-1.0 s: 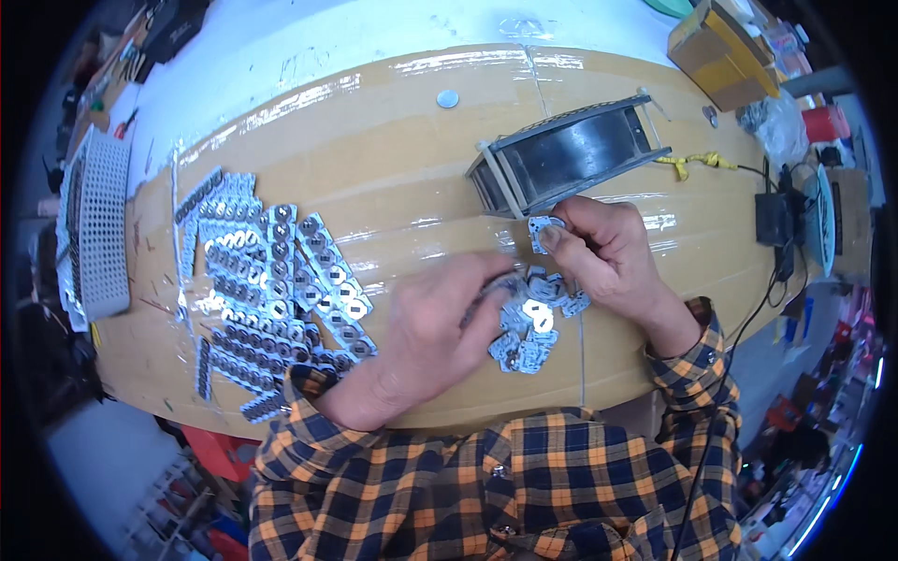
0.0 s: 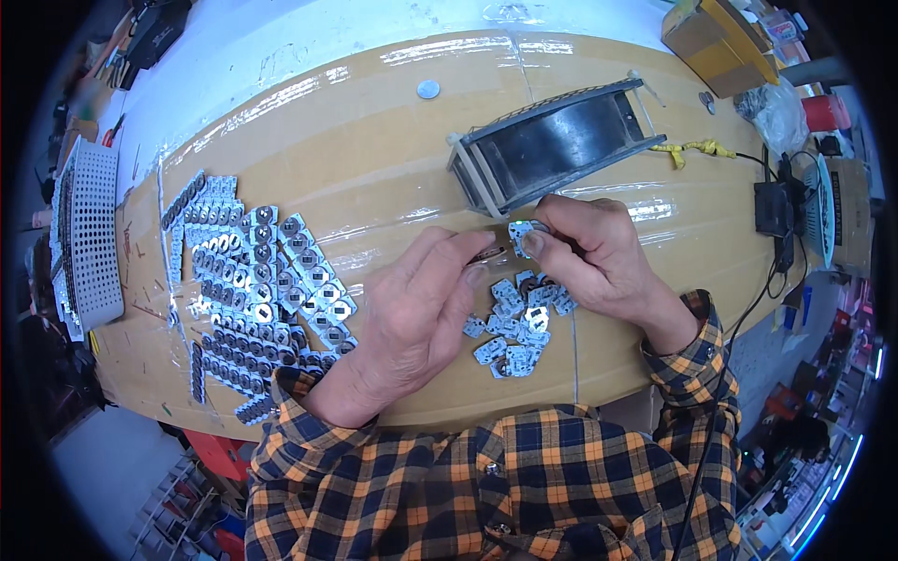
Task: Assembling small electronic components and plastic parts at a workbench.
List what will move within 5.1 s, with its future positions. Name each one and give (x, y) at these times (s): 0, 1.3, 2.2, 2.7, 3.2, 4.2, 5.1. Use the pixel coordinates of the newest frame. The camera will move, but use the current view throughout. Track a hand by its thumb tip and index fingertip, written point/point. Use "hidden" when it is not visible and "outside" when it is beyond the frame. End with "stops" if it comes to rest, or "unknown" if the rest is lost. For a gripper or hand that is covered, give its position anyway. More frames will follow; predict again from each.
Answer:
small blue circuit board with round metal contact: (526, 237) (535, 230) (538, 231) (546, 225) (544, 219) (545, 240) (809, 59)
right hand: (535, 241)/(541, 247) (541, 221)/(540, 248) (542, 224)/(546, 254) (556, 213)/(557, 245) (552, 209)/(555, 241) (548, 248)/(567, 249) (811, 68)/(798, 72)

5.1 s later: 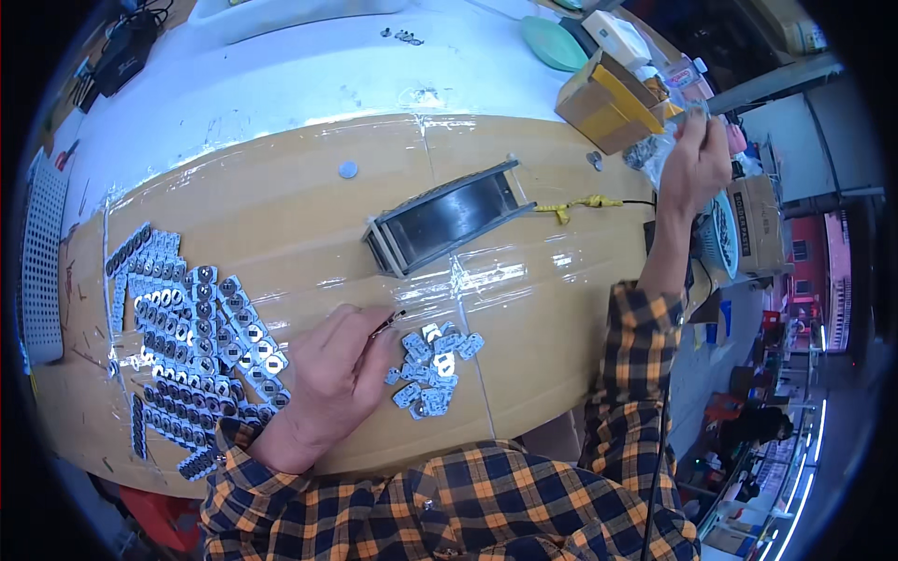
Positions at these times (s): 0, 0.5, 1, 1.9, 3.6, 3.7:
small blue circuit board with round metal contact: (693, 104) (648, 101) (649, 128) (423, 337) (423, 326) (424, 326)
short blue circuit board piece: (387, 323) (388, 325) (388, 323) (368, 357) stops
left hand: (385, 333)/(386, 316) (386, 337)/(385, 317) (384, 337)/(389, 317) (403, 346)/(408, 334) (402, 332)/(398, 330) (402, 332)/(398, 330)
right hand: (694, 111)/(682, 118) (653, 106)/(651, 117) (656, 137)/(654, 131) (436, 337)/(432, 332) (427, 334)/(434, 317) (428, 333)/(435, 316)

